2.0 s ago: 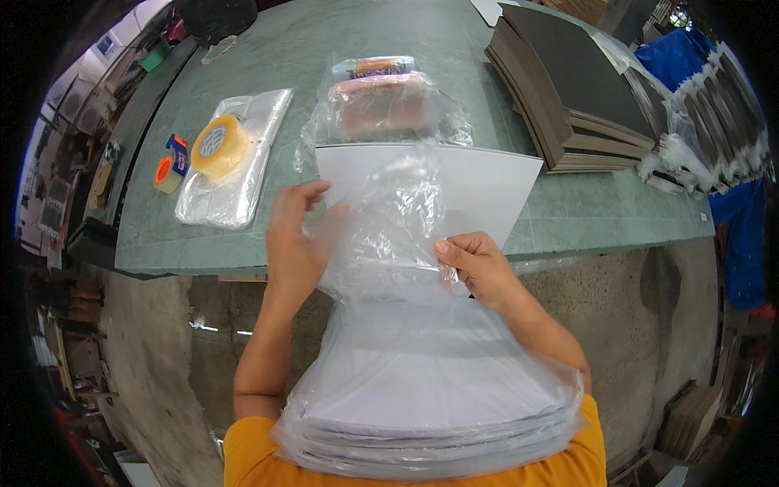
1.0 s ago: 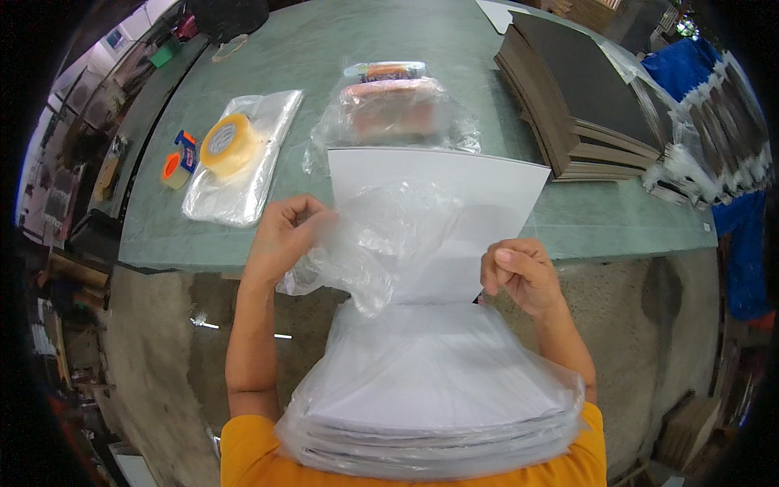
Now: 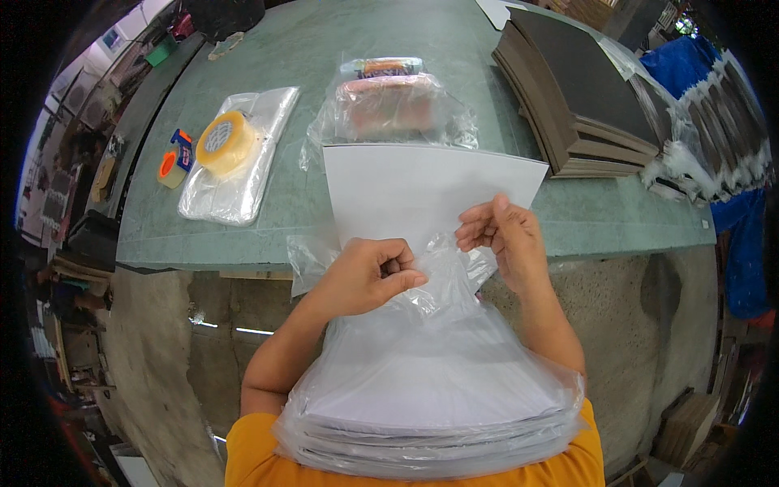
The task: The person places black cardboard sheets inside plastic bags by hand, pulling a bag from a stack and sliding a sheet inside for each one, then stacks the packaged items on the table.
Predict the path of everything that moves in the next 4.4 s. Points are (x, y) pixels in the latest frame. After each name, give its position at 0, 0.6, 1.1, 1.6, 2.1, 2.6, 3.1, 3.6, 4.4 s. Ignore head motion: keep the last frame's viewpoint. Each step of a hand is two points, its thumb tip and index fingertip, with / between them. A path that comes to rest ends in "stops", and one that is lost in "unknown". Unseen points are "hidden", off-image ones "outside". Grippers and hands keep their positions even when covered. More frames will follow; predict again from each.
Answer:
clear plastic bag: (432, 274) (442, 271) (455, 278) (421, 304) (438, 264) (417, 196) (411, 239) (410, 274) (411, 354)
black and white cardboard sheet: (428, 213) (428, 213) (428, 213) (428, 213) (428, 213) (412, 224) (406, 238) (417, 274) (415, 360)
left hand: (422, 279)/(404, 278) (421, 254)/(412, 254) (438, 271)/(441, 257) (396, 262)/(409, 262) (344, 313)/(333, 307) (307, 198)/(341, 149) (303, 220)/(334, 170) (303, 260)/(317, 220) (388, 362)/(407, 349)
right hand: (463, 234)/(457, 226) (474, 231)/(472, 258) (501, 229)/(496, 229) (443, 343)/(442, 341) (538, 231)/(538, 210) (574, 225)/(549, 166) (572, 255)/(564, 205) (571, 287)/(570, 261) (452, 355)/(429, 349)

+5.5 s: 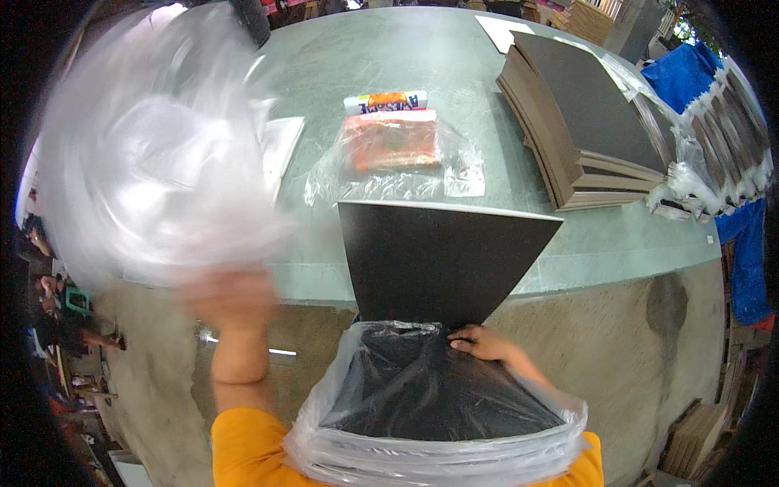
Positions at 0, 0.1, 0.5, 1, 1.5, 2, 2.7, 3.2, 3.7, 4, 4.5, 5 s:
clear plastic bag: (164, 152) (384, 284) (420, 334) (408, 324) (405, 314) (397, 283) (454, 310) (405, 345) (425, 313) (425, 266) (437, 263) (433, 321)
black and white cardboard sheet: (438, 262) (438, 262) (438, 262) (438, 262) (438, 262) (438, 262) (438, 262) (438, 262) (438, 262) (438, 262) (423, 294) (431, 324)
left hand: (339, 229)/(337, 211) (371, 327)/(370, 320) (379, 317)/(379, 303) (415, 277)/(416, 294) (405, 273)/(405, 283) (432, 314)/(420, 320) (436, 318)/(440, 301) (413, 373)/(415, 365) (336, 328)/(336, 324) (304, 258)/(287, 247) (302, 254)/(328, 217) (312, 314)/(324, 294)
right hand: (454, 345)/(450, 336) (455, 348)/(448, 326) (470, 303)/(465, 299) (441, 353)/(424, 321) (436, 321)/(437, 324) (445, 300)/(449, 310) (479, 286)/(464, 268) (466, 396)/(464, 372) (510, 349)/(509, 346) (588, 219)/(594, 203) (569, 280)/(562, 238) (544, 322)/(539, 301)

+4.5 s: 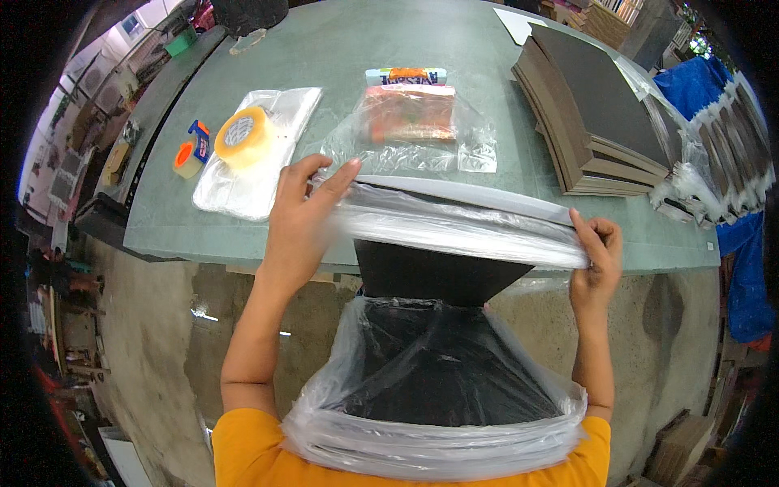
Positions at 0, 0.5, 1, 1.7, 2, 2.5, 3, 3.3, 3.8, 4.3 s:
clear plastic bag: (456, 225) (444, 290) (441, 344) (438, 368) (438, 369) (442, 364) (454, 380) stops
clear plastic bag: (409, 136) (409, 136) (409, 136) (409, 136) (409, 136) (409, 136) (473, 112) (454, 279) (385, 269) (408, 253)
black and white cardboard sheet: (444, 250) (444, 290) (440, 343) (438, 370) (437, 374) (442, 368) (450, 381) stops
left hand: (323, 205)/(357, 167) (325, 271)/(339, 252) (358, 312)/(358, 308) (350, 307)/(349, 299) (406, 353)/(425, 346) (392, 310)/(394, 303) (413, 189)/(403, 119) (426, 313)/(435, 313) (401, 295)/(395, 295) (388, 275)/(393, 291)
right hand: (580, 256)/(576, 212) (553, 299)/(549, 279) (504, 320)/(504, 312) (504, 302)/(505, 299) (467, 351)/(451, 339) (500, 138)/(502, 140) (524, 153)/(519, 141) (559, 269)/(528, 242) (493, 242)/(492, 204) (468, 261)/(462, 255)

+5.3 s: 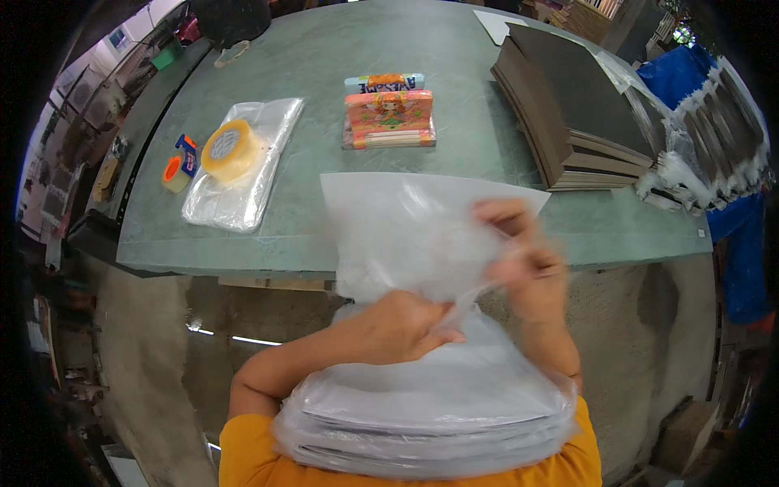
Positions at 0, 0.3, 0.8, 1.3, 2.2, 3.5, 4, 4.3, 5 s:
clear plastic bag: (414, 250) (438, 289) (453, 298) (390, 295) (434, 205) (427, 373) (419, 216) (441, 63) (445, 75)
black and white cardboard sheet: (426, 234) (426, 234) (426, 234) (426, 234) (428, 246) (427, 373) (420, 231) (455, 84) (444, 92)
stack of bagged cardboard sheets: (426, 450) (426, 450) (426, 450) (426, 450) (426, 450) (421, 440) (427, 203) (483, 59) (473, 58)
left hand: (442, 308)/(445, 294) (414, 229)/(414, 249) (393, 362)/(390, 346) (313, 264)/(315, 254) (310, 197)/(327, 163) (354, 312)/(360, 309) (356, 263)/(331, 234) (342, 88)/(322, 74) (379, 132)/(361, 113)
right hand: (503, 267)/(497, 263) (474, 294)/(467, 308) (490, 316)/(489, 309) (491, 344)/(488, 335) (568, 230)/(556, 200) (490, 326)/(485, 314) (501, 266)/(515, 243) (583, 104)/(576, 104) (504, 207)/(518, 182)

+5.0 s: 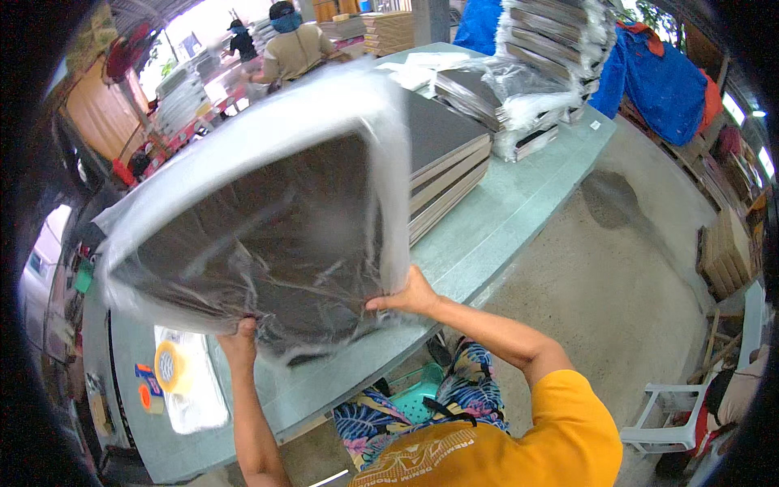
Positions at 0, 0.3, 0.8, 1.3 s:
clear plastic bag: (268, 225) (336, 188) (517, 35) (511, 69)
black and white cardboard sheet: (274, 243) (341, 216) (521, 60) (517, 79)
stack of bagged cardboard sheets: (268, 207) (345, 192) (532, 59) (518, 85)
left hand: (247, 319)/(233, 303) (254, 256)/(242, 238) (450, 25)/(452, 32) (498, 80)/(496, 84)
right hand: (372, 306)/(375, 270) (433, 222)/(426, 214) (615, 71)/(589, 64) (635, 274)/(622, 272)

